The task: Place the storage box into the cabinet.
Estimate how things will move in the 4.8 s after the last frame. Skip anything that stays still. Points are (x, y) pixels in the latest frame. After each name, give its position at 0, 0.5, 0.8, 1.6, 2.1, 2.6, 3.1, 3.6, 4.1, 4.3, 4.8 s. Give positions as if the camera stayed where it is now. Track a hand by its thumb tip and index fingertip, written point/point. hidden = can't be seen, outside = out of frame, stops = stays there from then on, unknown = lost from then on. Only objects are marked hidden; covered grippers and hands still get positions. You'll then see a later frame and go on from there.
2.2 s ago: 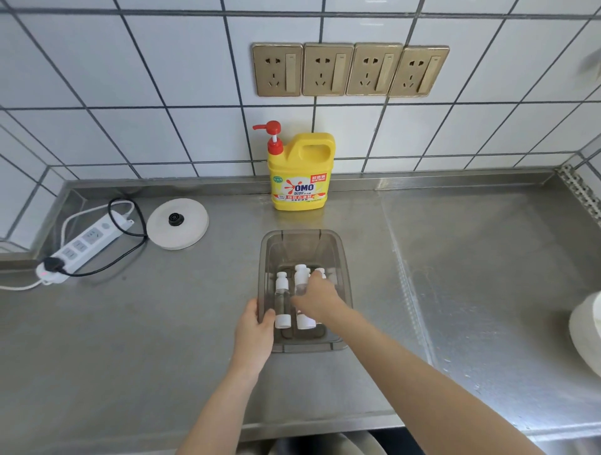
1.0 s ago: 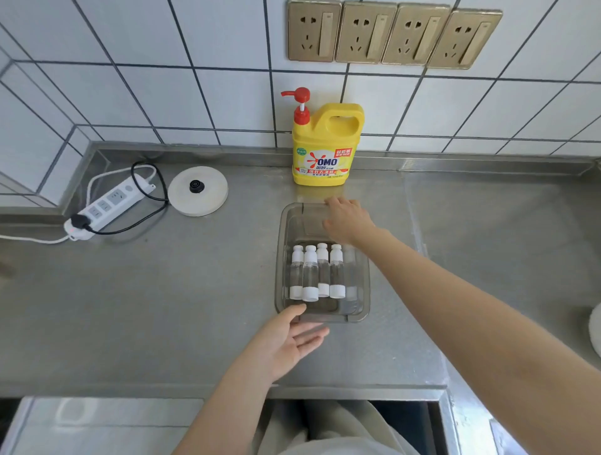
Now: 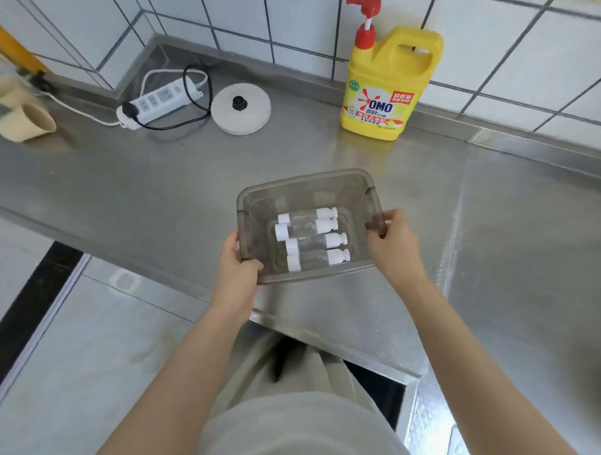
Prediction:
translucent gray storage box: (310, 226) (219, 209) (129, 216) outside outside outside outside outside hidden hidden hidden
small clear bottle with white cap: (306, 228) (219, 216) (132, 222) outside outside outside outside outside hidden hidden hidden
left hand: (258, 270)/(247, 228) (169, 271)/(156, 227) (83, 280)/(70, 232) outside outside outside outside outside unknown
right hand: (376, 232)/(374, 220) (290, 199)/(286, 182) (195, 206)/(193, 188) outside outside outside outside outside unknown

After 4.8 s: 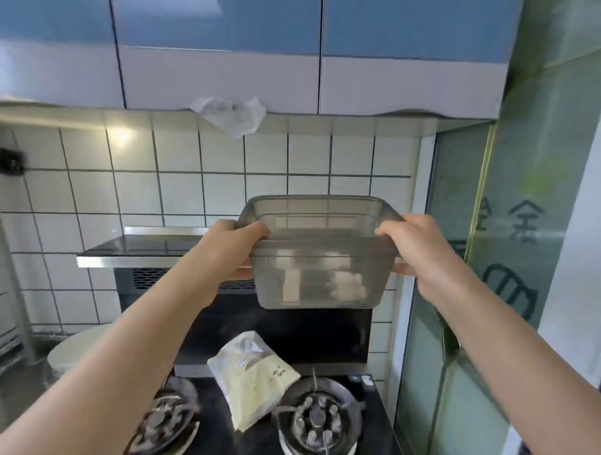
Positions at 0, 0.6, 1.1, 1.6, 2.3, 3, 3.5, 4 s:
translucent gray storage box: (320, 251) (322, 178) (274, 181) (279, 190) (306, 200) (400, 162) (418, 162) (439, 137)
small clear bottle with white cap: (314, 262) (317, 190) (270, 191) (273, 198) (300, 208) (388, 174) (405, 176) (415, 153)
blue cabinet door with pale bottom strip: (418, 56) (418, 56) (418, 56) outside outside outside outside outside
left hand: (268, 228)/(266, 232) (254, 155)/(266, 162) (208, 156)/(213, 162) (218, 165)/(220, 170) (246, 176)/(251, 181) (321, 125)/(329, 133) (340, 130)/(344, 134) (341, 107)/(347, 113)
right hand: (375, 231)/(381, 226) (384, 150)/(380, 148) (361, 117)/(355, 104) (370, 141)/(363, 126) (420, 139)/(405, 115) outside (587, 105)/outside (510, 106)/(512, 88)

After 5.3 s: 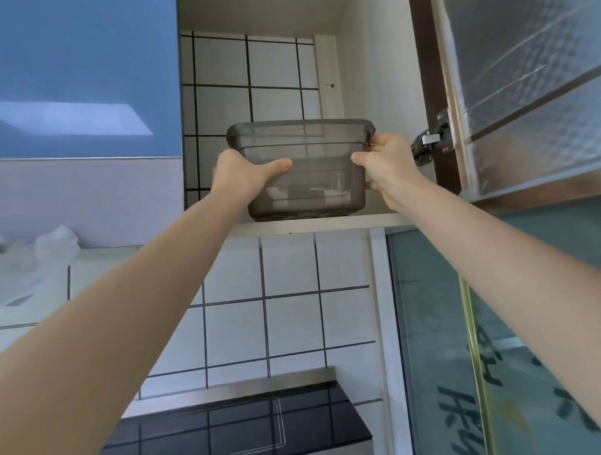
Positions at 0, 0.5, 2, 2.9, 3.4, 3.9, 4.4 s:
translucent gray storage box: (302, 170) (294, 176) (331, 147) hidden hidden hidden hidden
small clear bottle with white cap: (302, 192) (295, 203) hidden hidden hidden hidden hidden
blue cabinet door with pale bottom strip: (526, 99) (526, 99) (558, 35) (325, 60) (312, 92) (313, 107) (316, 72)
left hand: (291, 157)/(259, 164) (283, 170)/(247, 179) outside (231, 184)/(248, 195) (220, 237)/(200, 194) (237, 255)/(206, 204) (200, 284)/(193, 216)

